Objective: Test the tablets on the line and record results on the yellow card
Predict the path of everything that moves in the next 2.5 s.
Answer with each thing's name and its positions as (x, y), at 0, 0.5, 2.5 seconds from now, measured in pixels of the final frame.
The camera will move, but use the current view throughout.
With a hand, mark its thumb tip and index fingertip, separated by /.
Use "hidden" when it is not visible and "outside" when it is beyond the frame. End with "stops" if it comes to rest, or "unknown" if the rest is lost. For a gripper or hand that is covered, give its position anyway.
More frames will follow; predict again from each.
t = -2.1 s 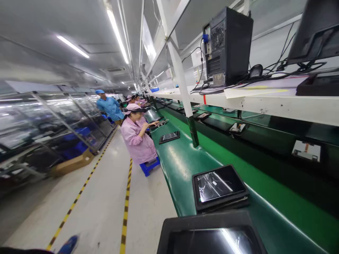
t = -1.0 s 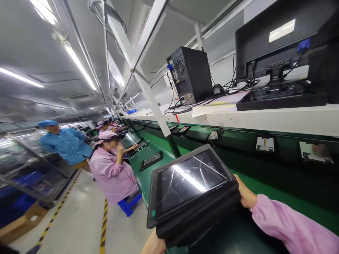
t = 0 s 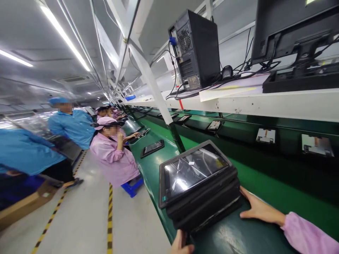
tall stack of black tablet trays: (199, 183) (201, 174) (163, 158)
short stack of black tablet trays: (211, 215) (209, 211) (181, 176)
left hand: (193, 234)/(188, 214) (200, 222)/(186, 202) (153, 170)/(146, 164)
right hand: (238, 208)/(232, 182) (231, 205)/(231, 188) outside

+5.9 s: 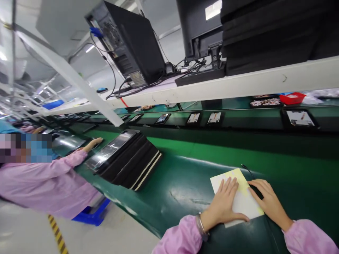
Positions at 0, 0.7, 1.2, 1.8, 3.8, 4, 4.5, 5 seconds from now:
yellow and white label card: (237, 197) (236, 197) (236, 197) (236, 198) (292, 232) (297, 237) (290, 242) (288, 237)
blue and black pen: hidden hidden hidden hidden outside outside (313, 219) (314, 210)
black USB cable: (254, 180) (233, 219) stops
left hand: (252, 223)/(239, 181) (257, 213)/(243, 180) (255, 210)/(244, 180) (256, 212)/(243, 180) outside/(305, 244) outside/(311, 247) outside/(306, 249) outside/(307, 246)
right hand: (251, 188)/(248, 184) (250, 190)/(250, 191) (250, 190)/(249, 191) (253, 189)/(250, 188) outside (312, 201)/(309, 200) (274, 193)/(280, 201) (280, 196)/(293, 210)

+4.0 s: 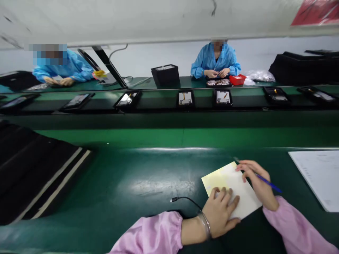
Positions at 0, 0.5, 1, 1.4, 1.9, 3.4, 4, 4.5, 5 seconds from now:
blue and black pen: (260, 177) (242, 176) (243, 169) stops
left hand: (241, 222)/(240, 197) (234, 213)/(237, 199) stops
right hand: (243, 164)/(241, 163) (219, 164)/(223, 169) (224, 164)/(231, 173) stops

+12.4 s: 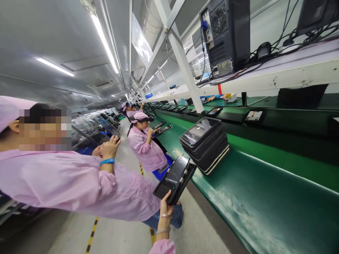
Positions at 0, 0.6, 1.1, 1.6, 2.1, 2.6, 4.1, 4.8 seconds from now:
lit tablet on black foam trays: (175, 179) (216, 203) (287, 243) (331, 232) (330, 238) stops

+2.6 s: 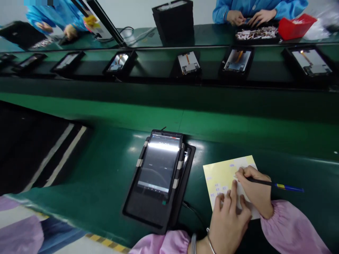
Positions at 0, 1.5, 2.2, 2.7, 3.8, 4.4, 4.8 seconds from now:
blue and black pen: (270, 184) (272, 185) (274, 185) (276, 186) (279, 184) (280, 185) (282, 185)

